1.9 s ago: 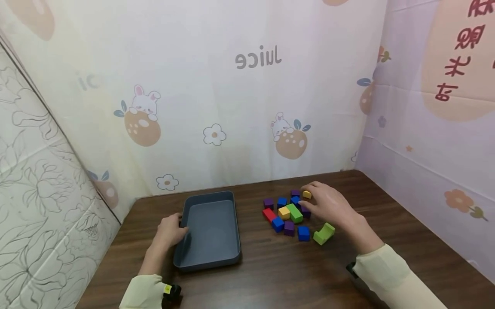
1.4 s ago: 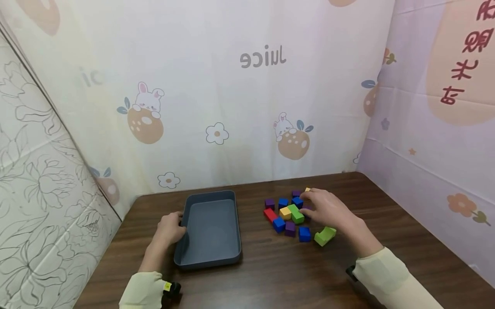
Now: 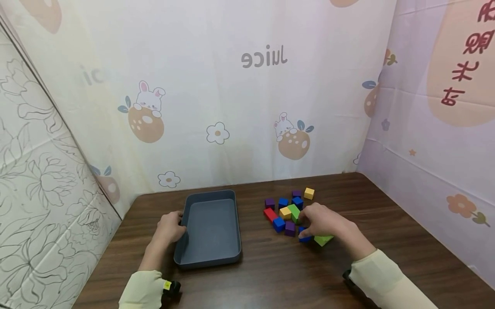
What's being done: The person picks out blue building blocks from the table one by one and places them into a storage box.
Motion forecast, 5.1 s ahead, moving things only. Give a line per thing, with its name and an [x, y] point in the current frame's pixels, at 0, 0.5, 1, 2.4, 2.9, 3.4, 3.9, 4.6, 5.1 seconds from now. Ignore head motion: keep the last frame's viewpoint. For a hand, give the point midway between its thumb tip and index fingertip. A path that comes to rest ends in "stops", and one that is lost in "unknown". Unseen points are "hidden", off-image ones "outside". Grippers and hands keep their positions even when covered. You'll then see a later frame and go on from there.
blue cube block: [304, 235] [303, 234] [304, 233] [286, 222] [269, 221] [254, 222] [237, 226] [218, 230] [211, 234]
right hand: [307, 233] [311, 237] [311, 238] [294, 226] [275, 223] [260, 227] [243, 231] [223, 236] [217, 238]

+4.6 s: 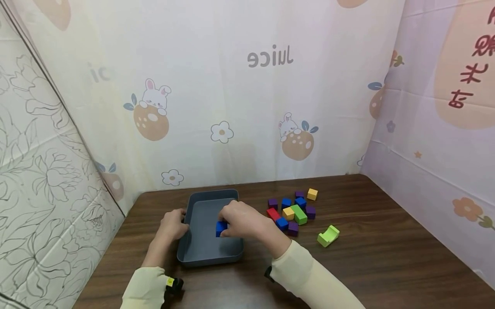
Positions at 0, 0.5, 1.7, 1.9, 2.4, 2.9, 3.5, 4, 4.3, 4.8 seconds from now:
blue cube block: [222, 229] [215, 232] [203, 241] [203, 244] stops
right hand: [227, 235] [220, 237] [210, 247] [211, 249] [210, 251] [210, 251] [218, 241] [237, 235] [247, 232] [265, 226]

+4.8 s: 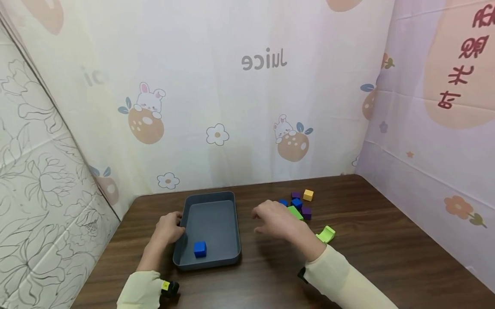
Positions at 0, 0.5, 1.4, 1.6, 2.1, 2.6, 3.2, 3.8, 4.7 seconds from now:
blue cube block: [278, 226] [278, 226] [276, 225] [276, 225] [276, 224] [276, 225] [271, 220] [264, 219] [247, 218]
right hand: [261, 228] [280, 222] [284, 226] [283, 227] [283, 229] [283, 230] [278, 227] [270, 223] [252, 223]

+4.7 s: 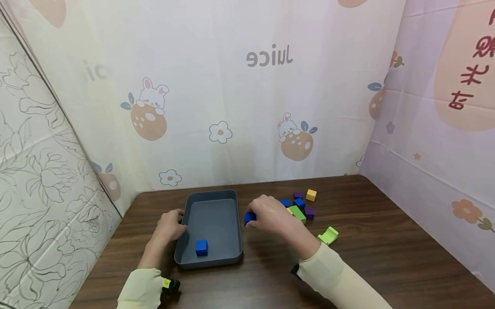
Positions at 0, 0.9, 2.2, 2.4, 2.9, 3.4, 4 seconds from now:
blue cube block: [250, 218] [227, 226] [214, 242] [213, 242] stops
right hand: [255, 223] [231, 232] [221, 247] [221, 248] [219, 249] [219, 250] [221, 242]

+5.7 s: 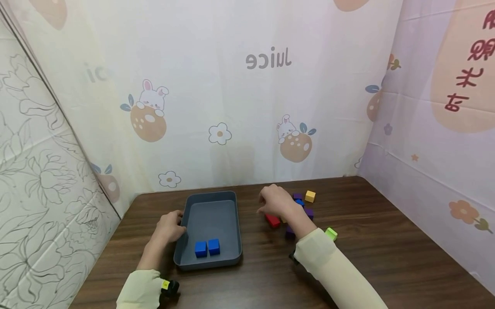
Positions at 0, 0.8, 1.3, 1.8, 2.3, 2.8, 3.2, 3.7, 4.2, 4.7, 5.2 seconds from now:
blue cube block: hidden hidden hidden [282, 204] [282, 205] [282, 204] [283, 201] [278, 195] [271, 196] [258, 203] [247, 213]
right hand: [266, 209] [284, 204] [288, 206] [291, 207] [291, 207] [291, 207] [291, 205] [289, 202] [280, 201] [266, 208] [254, 219]

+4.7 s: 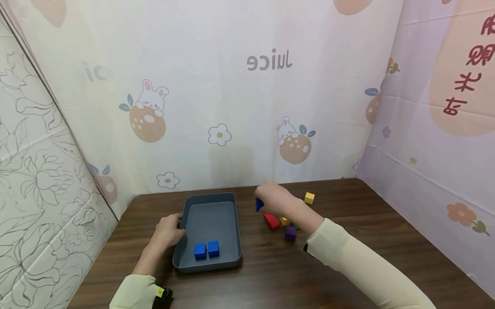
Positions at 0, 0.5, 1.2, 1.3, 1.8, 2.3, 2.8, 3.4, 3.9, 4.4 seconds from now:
blue cube block: [259, 204] [248, 215] [233, 228] [231, 230] [225, 237] [223, 243] [219, 247] stops
right hand: [266, 210] [254, 221] [240, 235] [238, 236] [232, 243] [231, 248] [226, 250] [224, 252] stops

